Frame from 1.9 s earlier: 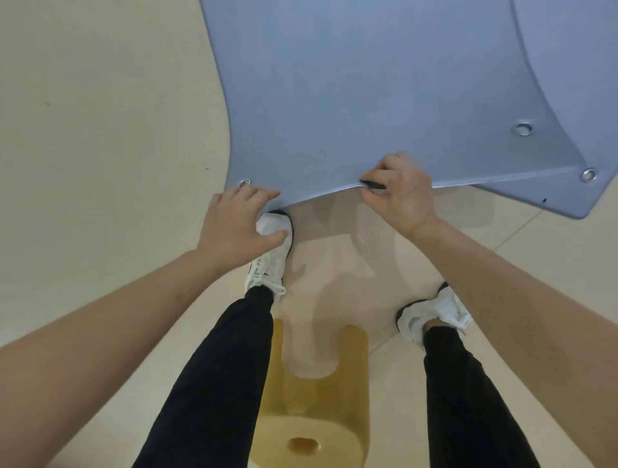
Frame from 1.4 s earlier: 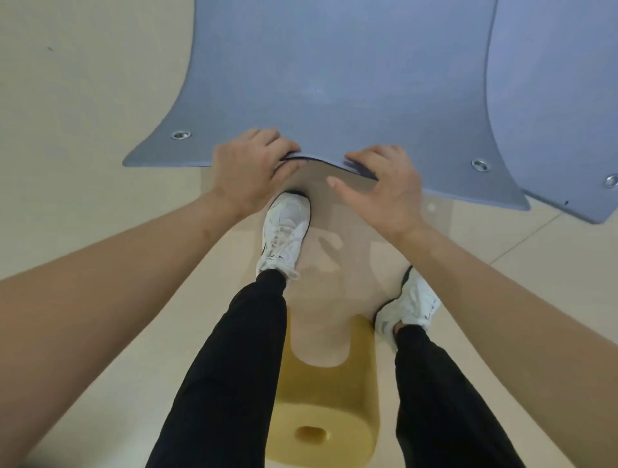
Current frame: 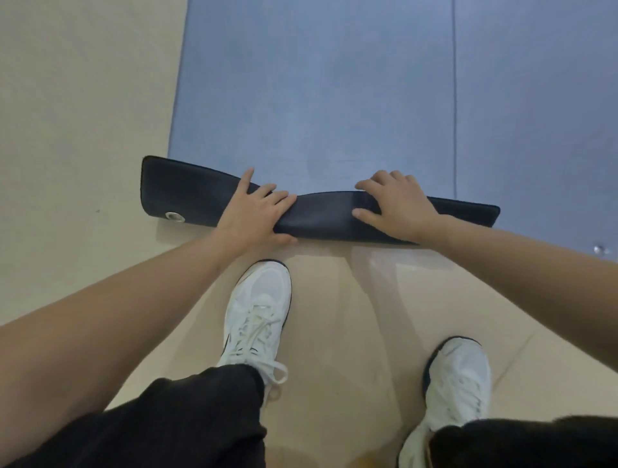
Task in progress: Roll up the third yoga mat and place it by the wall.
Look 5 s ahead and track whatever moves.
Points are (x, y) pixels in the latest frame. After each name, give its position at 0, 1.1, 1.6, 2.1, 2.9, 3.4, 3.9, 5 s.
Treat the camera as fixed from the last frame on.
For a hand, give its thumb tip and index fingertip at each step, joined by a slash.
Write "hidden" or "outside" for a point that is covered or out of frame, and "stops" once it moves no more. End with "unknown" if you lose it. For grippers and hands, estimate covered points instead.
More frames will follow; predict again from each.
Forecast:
blue yoga mat with black underside: (317, 121) (332, 141) (333, 152) (329, 121) (338, 98) (339, 75) (331, 112) (317, 135)
left hand: (293, 237)/(287, 194) (301, 198)/(263, 206) (297, 237)/(279, 205) (312, 188)/(293, 171) (318, 213)/(301, 152) (325, 174)/(311, 128) (310, 195)/(282, 170) (310, 212)/(306, 154)
right hand: (355, 209)/(360, 187) (349, 227)/(381, 226) (334, 212)/(361, 219) (358, 203)/(363, 178) (349, 185)/(360, 161) (353, 180)/(381, 130) (348, 192)/(382, 172) (332, 217)/(358, 170)

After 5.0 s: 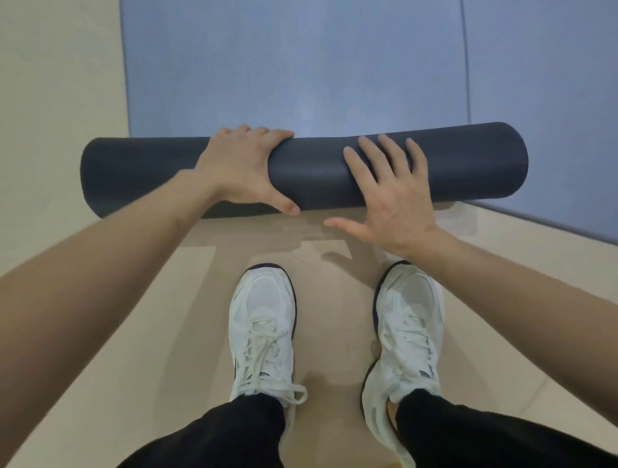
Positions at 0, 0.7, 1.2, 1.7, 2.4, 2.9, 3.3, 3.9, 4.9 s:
blue yoga mat with black underside: (299, 116) (292, 15) outside (298, 87) (301, 177) (298, 150) (294, 107) (292, 65) (289, 38)
left hand: (302, 212)/(292, 139) (300, 173)/(278, 84) (290, 143)/(282, 39) (293, 202)/(283, 130) (319, 252)/(307, 200) (317, 190)/(307, 163) (311, 141)/(302, 129) (321, 134)/(303, 77) (318, 133)/(311, 47)
right hand: (330, 213)/(357, 152) (328, 107)/(344, 65) (338, 139)/(346, 38) (346, 193)/(348, 121) (345, 229)/(336, 180) (358, 207)/(377, 168) (351, 171)/(376, 134) (365, 115)/(388, 85) (354, 136)/(361, 58)

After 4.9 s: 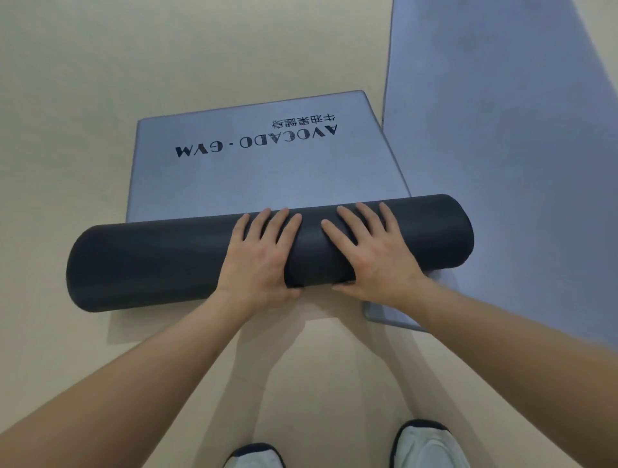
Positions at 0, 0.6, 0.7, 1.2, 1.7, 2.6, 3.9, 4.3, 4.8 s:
blue yoga mat with black underside: (270, 217) (277, 298) (279, 336) (273, 344) (274, 316) (267, 263) (277, 386) (276, 389) (274, 342)
left hand: (301, 288)/(289, 221) (302, 394)/(294, 318) (309, 452)/(300, 365) (323, 421)/(321, 359) (321, 370)/(317, 316) (301, 316)/(291, 244) (313, 449)/(294, 345) (323, 418)/(306, 333) (321, 325)/(300, 274)
right hand: (336, 287)/(332, 225) (360, 367)/(347, 313) (369, 413)/(353, 361) (363, 420)/(341, 336) (350, 354)/(357, 287) (327, 267)/(332, 214) (382, 424)/(362, 335) (376, 400)/(349, 312) (369, 345)/(381, 294)

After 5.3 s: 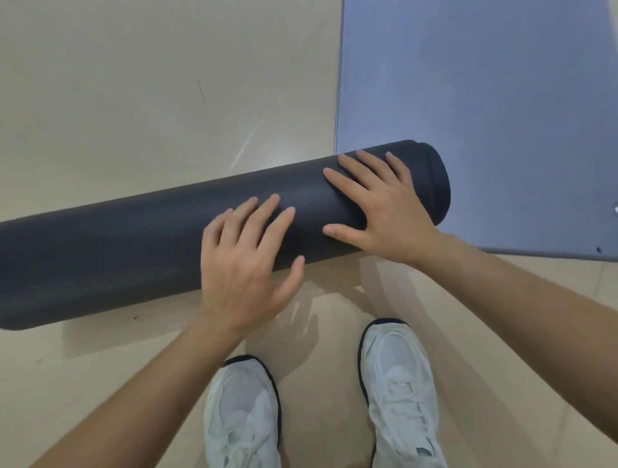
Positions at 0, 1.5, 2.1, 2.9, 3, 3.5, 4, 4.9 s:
blue yoga mat with black underside: (232, 232) (220, 127) (149, 156) hidden hidden hidden hidden hidden
left hand: (295, 250)/(282, 209) (333, 194)/(313, 184) (221, 235)/(165, 209) unknown
right hand: (326, 222)/(331, 168) (343, 160)/(346, 140) (264, 195)/(270, 236) unknown

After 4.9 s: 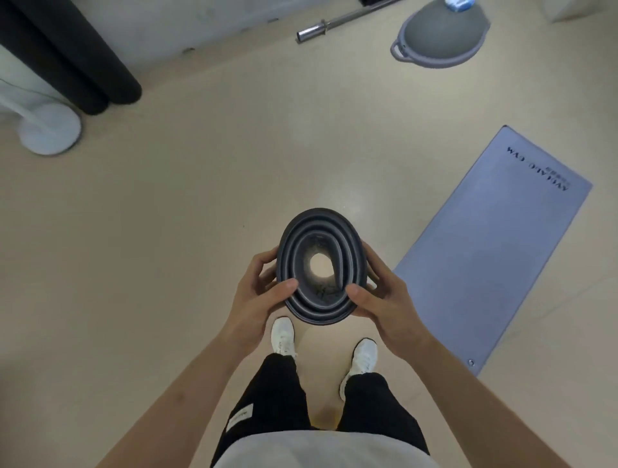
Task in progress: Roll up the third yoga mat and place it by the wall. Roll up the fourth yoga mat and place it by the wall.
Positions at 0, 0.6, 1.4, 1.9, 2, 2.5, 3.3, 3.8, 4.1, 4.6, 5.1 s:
blue yoga mat with black underside: (322, 267) (235, 162) (129, 1) outside outside outside outside stops
left hand: (298, 286)/(288, 257) (168, 144)/(169, 128) outside outside outside outside outside outside outside outside outside
right hand: (344, 288)/(356, 242) (229, 149)/(237, 119) outside outside outside outside outside outside outside outside outside

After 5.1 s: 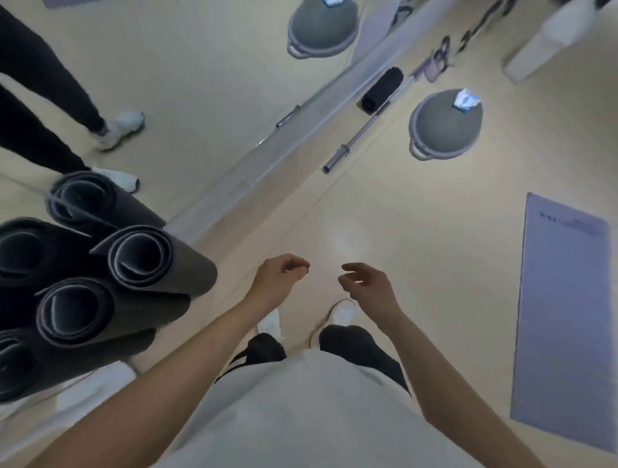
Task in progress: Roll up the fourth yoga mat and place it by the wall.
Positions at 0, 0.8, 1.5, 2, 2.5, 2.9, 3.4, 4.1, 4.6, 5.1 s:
blue yoga mat with black underside: (565, 318) (565, 318) (565, 318) (565, 318) (565, 318) (565, 318) (565, 318) (601, 411) (600, 435) (582, 421)
left hand: (304, 271)/(311, 269) outside outside outside outside outside (541, 427)/(544, 414) (582, 429)/(568, 420) (576, 451)/(561, 446) (559, 436)/(544, 432)
right hand: (341, 282)/(340, 273) outside outside outside outside outside (567, 442)/(567, 422) (609, 439)/(602, 431) (605, 467)/outside (586, 452)/(583, 449)

